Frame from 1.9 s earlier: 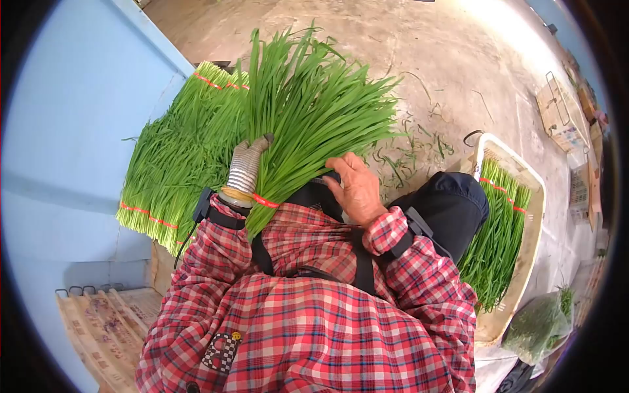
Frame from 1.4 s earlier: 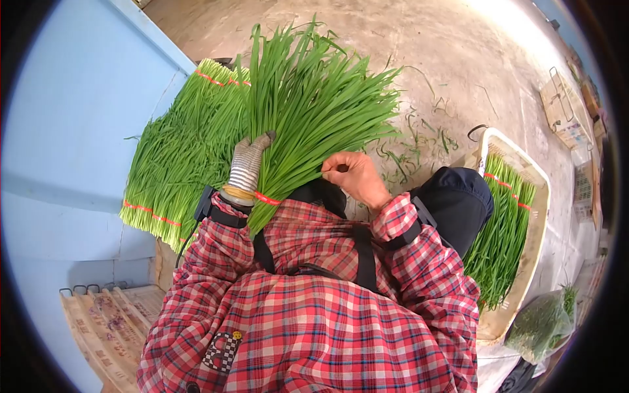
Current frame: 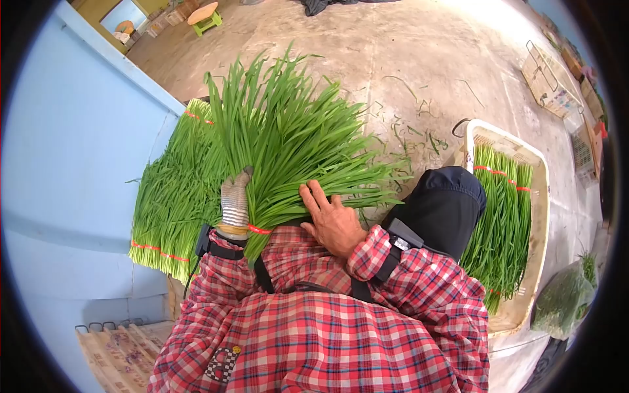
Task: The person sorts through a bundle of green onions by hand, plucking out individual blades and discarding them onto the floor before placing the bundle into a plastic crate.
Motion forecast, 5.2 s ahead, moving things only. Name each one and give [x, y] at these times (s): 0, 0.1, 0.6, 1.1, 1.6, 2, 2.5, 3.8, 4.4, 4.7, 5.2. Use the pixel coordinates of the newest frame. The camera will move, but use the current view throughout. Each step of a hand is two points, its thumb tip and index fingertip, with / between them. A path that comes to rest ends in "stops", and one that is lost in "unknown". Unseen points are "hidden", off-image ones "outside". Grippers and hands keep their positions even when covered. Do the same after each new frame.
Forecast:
bundle of green onions with a red band: [287, 157] [288, 158] [287, 164] [302, 161] [302, 153] [299, 153] [302, 155] [314, 152] [327, 181] [329, 178] [296, 165]
left hand: [247, 169]/[251, 167] [247, 170]/[250, 169] [241, 172]/[243, 167] [271, 184]/[245, 154] [286, 186]/[262, 154] [278, 185]/[255, 153] [279, 189]/[243, 155] [274, 180]/[271, 163] [297, 182]/[280, 152] [294, 182]/[292, 165] [287, 206]/[293, 170]
right hand: [306, 227]/[305, 187] [307, 228]/[306, 188] [319, 222]/[302, 191] [316, 222]/[300, 193] [341, 154]/[334, 141] [340, 157]/[339, 156] [419, 124]/[414, 123] [282, 192]/[279, 169] [321, 225]/[315, 198] [319, 221]/[312, 193] [329, 248]/[329, 237]

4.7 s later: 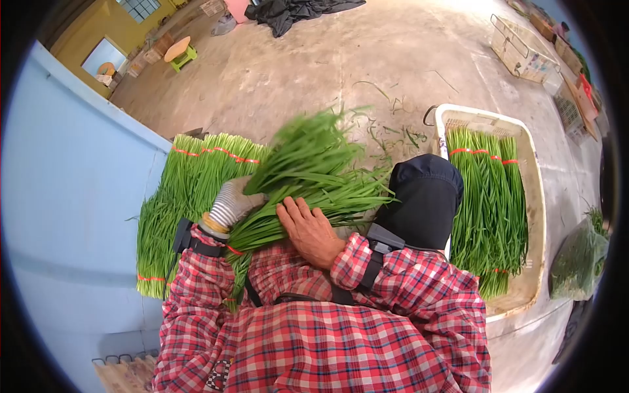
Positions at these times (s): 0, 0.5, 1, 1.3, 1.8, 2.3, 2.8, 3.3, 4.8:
bundle of green onions with a red band: [297, 189] [267, 182] [271, 178] [267, 180] [262, 181] [260, 178] [263, 179] [262, 180] [289, 184]
left hand: [265, 197]/[263, 182] [266, 221]/[265, 187] [262, 226]/[255, 194] [256, 229]/[248, 200] [251, 230]/[239, 198] [248, 229]/[244, 203] [250, 229]/[248, 209] [254, 229]/[254, 208] [264, 173]/[258, 159]
right hand: [294, 229]/[282, 204] [311, 255]/[310, 244] [324, 253]/[328, 247] [326, 253]/[329, 246] [301, 260]/[296, 255] [338, 194]/[323, 181] [336, 197]/[327, 191] [315, 157]/[314, 150] [290, 229]/[280, 207]

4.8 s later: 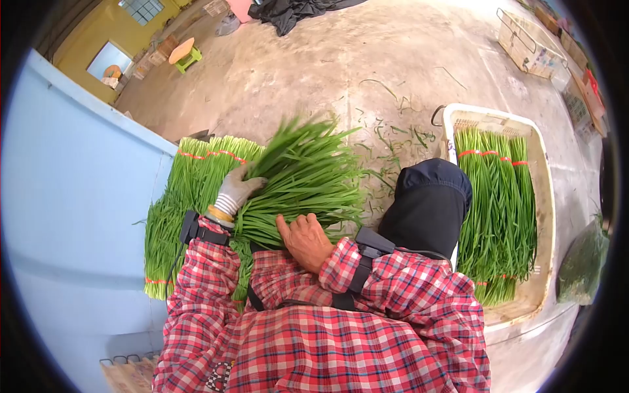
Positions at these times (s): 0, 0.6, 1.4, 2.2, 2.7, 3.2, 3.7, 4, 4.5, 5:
bundle of green onions with a red band: [290, 192] [281, 191] [277, 190] [278, 191] [275, 191] [277, 191] [282, 193] [283, 192] [282, 203] [263, 201]
left hand: [265, 181]/[259, 166] [241, 185]/[237, 173] [238, 184]/[234, 173] [234, 187]/[230, 177] [238, 185]/[233, 174] [237, 185]/[234, 175] [244, 185]/[240, 174] [246, 185]/[243, 174] [269, 194]/[259, 168] [334, 232]/[332, 215]
right hand: [292, 237]/[281, 215] [380, 167]/[371, 165] [344, 181]/[341, 163] [378, 146]/[377, 150] [324, 157]/[320, 145] [327, 163]/[326, 142] [321, 153]/[320, 152] [337, 136]/[342, 133] [371, 112]/[367, 111] [227, 236]/[206, 192]

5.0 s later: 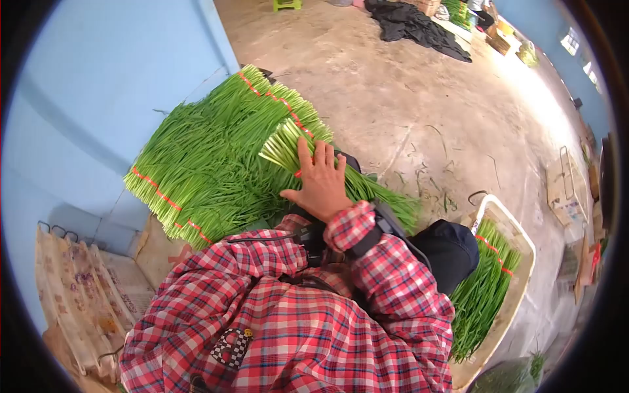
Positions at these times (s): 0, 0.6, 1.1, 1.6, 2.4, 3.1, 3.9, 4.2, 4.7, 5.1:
bundle of green onions with a red band: [339, 180] [451, 201] [550, 243] [487, 308] [470, 252] [468, 245] [456, 267] [449, 277] stops
left hand: [372, 240]/[379, 226] [375, 219]/[372, 200] [372, 170]/[377, 162] [313, 145]/[318, 138] [312, 155]/[317, 147] [317, 154]/[319, 147] [313, 153]/[315, 145] [309, 149]/[311, 141] [315, 157]/[319, 148] [272, 261]/[267, 244]
right hand: [288, 191]/[302, 139] [454, 192]/[499, 166] unknown

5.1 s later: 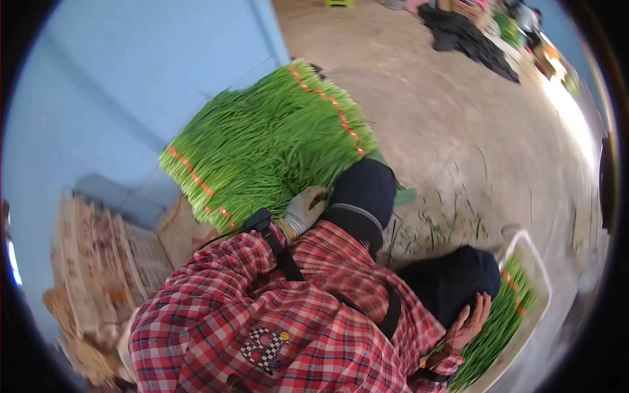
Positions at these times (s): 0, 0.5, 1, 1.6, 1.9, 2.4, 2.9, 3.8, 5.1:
bundle of green onions with a red band: [211, 123] [211, 123] [188, 128] [197, 125] [200, 122] [192, 142] [239, 114] [412, 243] [440, 145]
left hand: [323, 202]/[323, 188] [236, 213]/[235, 211] [180, 154]/[167, 145] [180, 157]/[173, 147] [181, 151]/[177, 140] [160, 165]/[155, 155] [195, 136]/[212, 125] [390, 229]/[387, 225] [402, 124]/[412, 115]
right hand: [470, 306]/[480, 295] [497, 257]/[500, 257] [491, 237]/[495, 245] [490, 243]/[494, 256] [495, 255]/[498, 269] [491, 288]/[493, 297] [400, 254]/[409, 242] [392, 250]/[384, 243] [442, 174]/[436, 165]

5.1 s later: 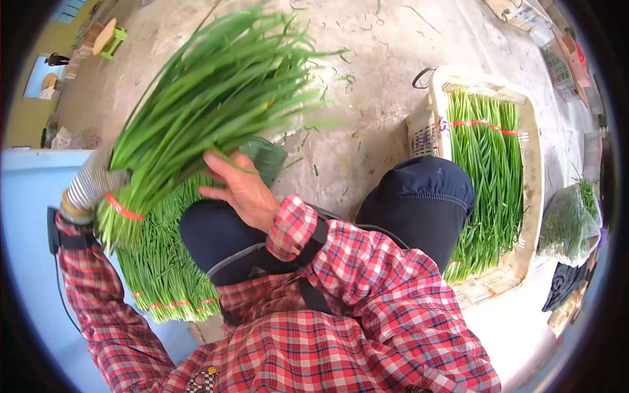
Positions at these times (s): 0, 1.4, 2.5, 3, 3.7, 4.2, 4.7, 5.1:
bundle of green onions with a red band: [197, 118] [197, 165] [196, 164] [194, 165] [194, 163] [186, 168] stops
left hand: [127, 181]/[135, 149] [170, 201]/[156, 187] stops
right hand: [211, 157]/[207, 147] [251, 121]/[247, 117] [229, 125]/[229, 115] [225, 130]/[226, 128] [231, 167]/[234, 168] [208, 163]/[214, 156] [219, 156]/[217, 154] [204, 136]/[196, 124]

